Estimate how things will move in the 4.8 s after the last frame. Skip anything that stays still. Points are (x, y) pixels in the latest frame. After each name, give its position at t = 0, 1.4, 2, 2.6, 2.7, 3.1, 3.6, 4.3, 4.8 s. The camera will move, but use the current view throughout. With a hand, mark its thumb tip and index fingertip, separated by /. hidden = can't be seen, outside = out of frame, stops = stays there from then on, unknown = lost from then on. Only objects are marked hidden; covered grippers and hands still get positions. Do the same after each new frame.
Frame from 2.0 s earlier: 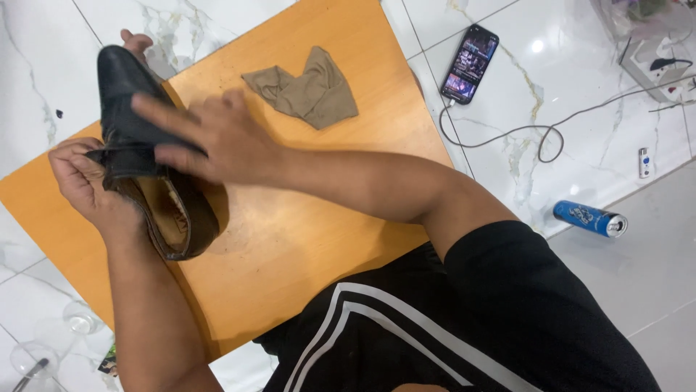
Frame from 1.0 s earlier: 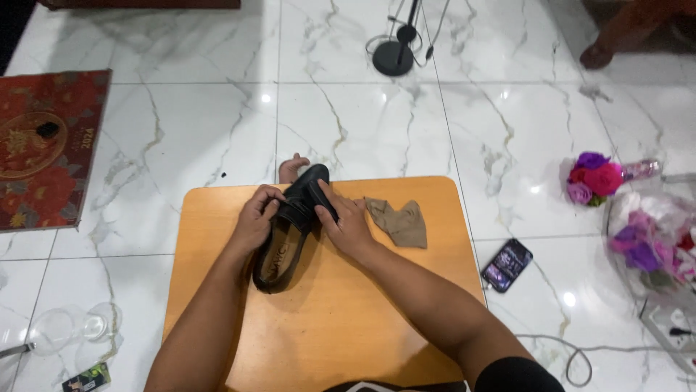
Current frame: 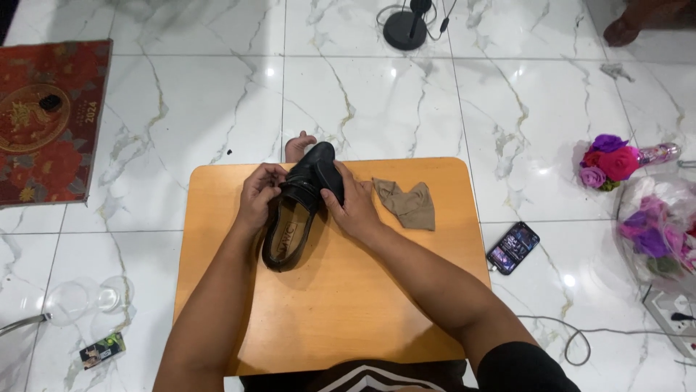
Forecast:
dark oval shoe polishing sponge: (331, 183) (324, 190) (317, 192) (319, 188) (330, 174) (320, 189) (328, 172) (330, 182) (327, 184)
left hand: (280, 188)/(286, 175) (281, 191)/(285, 175) (282, 195)/(290, 181) (285, 187)/(290, 180) (286, 186)/(289, 180) (288, 181)/(287, 179) (285, 174)/(285, 178) (283, 187)/(286, 190) (281, 185)/(285, 199)
right hand: (323, 190)/(334, 159) (322, 203)/(322, 167) (313, 212)/(319, 169) (313, 204)/(330, 167) (320, 194)/(336, 161) (316, 205)/(330, 168) (322, 190)/(335, 160) (319, 203)/(333, 165) (321, 198)/(334, 166)

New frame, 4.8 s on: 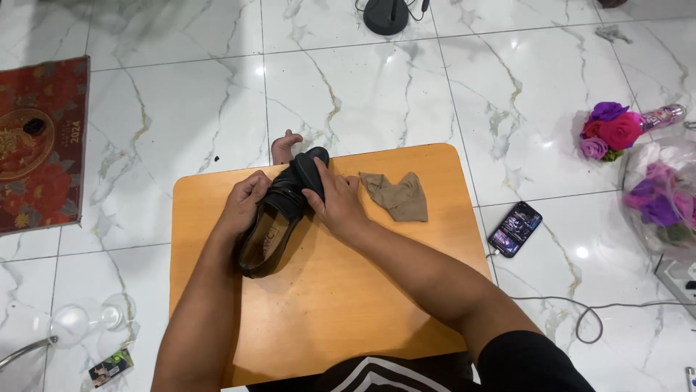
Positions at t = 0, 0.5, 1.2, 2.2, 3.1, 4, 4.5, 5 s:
dark oval shoe polishing sponge: (310, 176) (302, 185) (297, 199) (292, 194) (305, 187) (307, 184) (312, 178) (314, 178)
left hand: (264, 181)/(270, 195) (266, 181)/(260, 197) (266, 184)/(260, 190) (257, 174)/(257, 190) (249, 186)/(256, 192) (256, 180)/(263, 195) (269, 201)/(270, 198) (271, 208)/(271, 194)
right hand: (305, 191)/(316, 157) (297, 205)/(303, 165) (292, 218)/(311, 174) (291, 214)/(302, 169) (300, 211)/(306, 176) (302, 204)/(304, 168) (310, 190)/(310, 158) (312, 189)/(310, 160)

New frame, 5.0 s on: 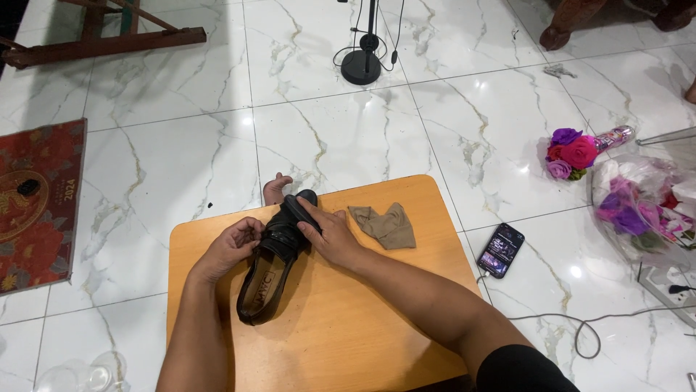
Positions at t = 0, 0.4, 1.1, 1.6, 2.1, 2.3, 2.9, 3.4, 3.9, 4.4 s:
black leather shoe: (275, 253) (274, 252) (266, 244) (265, 249) (269, 240) (269, 241) (264, 240) (263, 240) (274, 239) (273, 236)
dark oval shoe polishing sponge: (301, 213) (300, 214) (289, 235) (293, 227) (278, 225) (291, 209) (280, 215) (269, 227) (297, 201) (280, 216)
left hand: (262, 245)/(261, 232) (257, 249)/(263, 236) (253, 228)/(254, 227) (243, 235)/(248, 235) (247, 228)/(248, 224) (250, 226)/(250, 226) (241, 224)/(244, 228) (240, 226)/(242, 234) (251, 223)/(253, 228) (246, 220)/(252, 225)
right hand: (300, 224)/(297, 198) (299, 225)/(295, 199) (287, 248)/(283, 215) (291, 244)/(286, 212) (282, 246)/(291, 210) (289, 229)/(299, 198) (282, 232)/(284, 200) (272, 242)/(276, 208) (289, 223)/(293, 192) (285, 231)/(288, 200)

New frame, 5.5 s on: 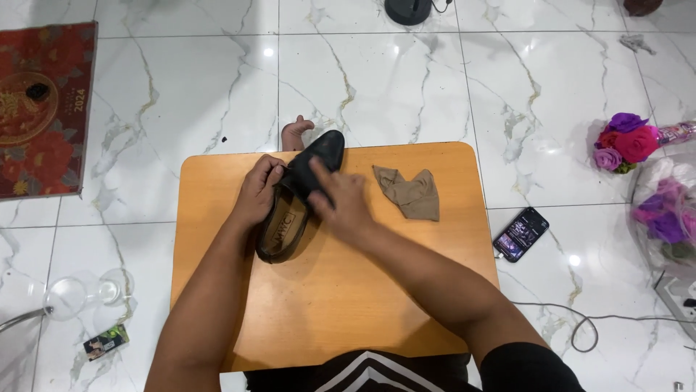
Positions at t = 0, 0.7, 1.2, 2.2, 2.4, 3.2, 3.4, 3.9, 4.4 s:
black leather shoe: (296, 194) (306, 180) (305, 179) (309, 175) (309, 176) (311, 178) (306, 180) (306, 188) (305, 190)
dark oval shoe polishing sponge: (312, 181) (307, 177) (315, 158) (386, 230) (386, 230) (386, 230) (386, 230) (382, 236) (362, 211)
left hand: (277, 166)/(285, 174) (278, 159)/(284, 163) (282, 156)/(284, 159) (286, 153)/(288, 160) (288, 154)/(289, 161) (287, 158)/(290, 165) (282, 158)/(287, 163) (283, 161)/(294, 170) (294, 183)/(299, 161)
right hand: (311, 193)/(314, 157) (312, 190)/(316, 155) (314, 183)/(323, 148) (549, 221)/(560, 207) (531, 224)/(540, 209) (537, 216)/(554, 202) (556, 200)/(569, 188) (384, 239)/(384, 207) (367, 226)/(363, 191)

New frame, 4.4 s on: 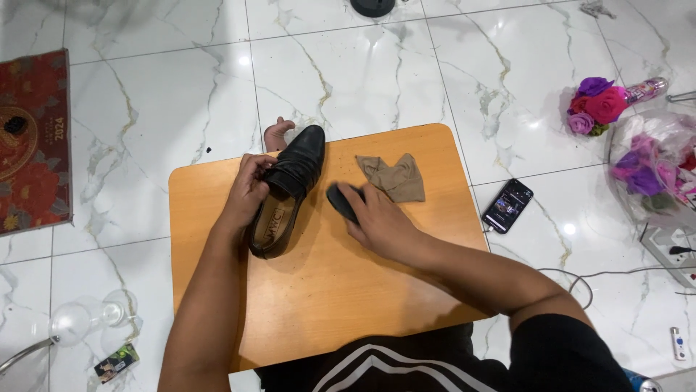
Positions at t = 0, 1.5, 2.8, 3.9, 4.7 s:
black leather shoe: (285, 188) (283, 181) (311, 178) (324, 176) (323, 179)
dark oval shoe polishing sponge: (346, 204) (328, 212) (364, 205) (300, 171) (309, 152)
left hand: (272, 182)/(276, 161) (274, 206)/(279, 156) (304, 172)/(312, 158) (316, 178)/(326, 151) (324, 172)/(331, 147)
right hand: (349, 216)/(340, 183) (532, 217)/(538, 214) (376, 239)/(374, 207) (323, 187)/(322, 163) (321, 172)/(323, 149)

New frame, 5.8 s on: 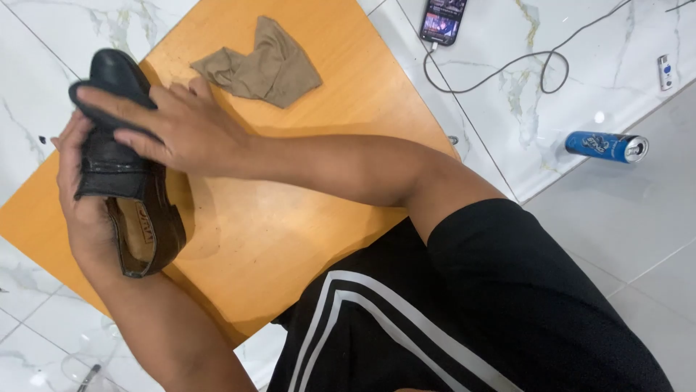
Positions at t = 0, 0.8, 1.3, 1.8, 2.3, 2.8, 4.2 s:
black leather shoe: (123, 166) (127, 188) (126, 183) (128, 186) (128, 188) (106, 182) (108, 199)
dark oval shoe polishing sponge: (114, 109) (118, 153) (121, 163) (114, 167) (122, 132) (96, 115) (89, 142)
left hand: (110, 176)/(96, 120) (114, 192)/(92, 130) (110, 189)/(93, 127) (101, 179)/(93, 128) (111, 191)/(93, 132) (92, 186)/(88, 137) (88, 193)/(59, 146)
right hand: (121, 152)/(85, 114) (128, 166)/(90, 127) (131, 173)/(85, 135) (125, 179)/(84, 140) (126, 155)/(78, 116) (111, 145)/(74, 110) (105, 160)/(66, 126)

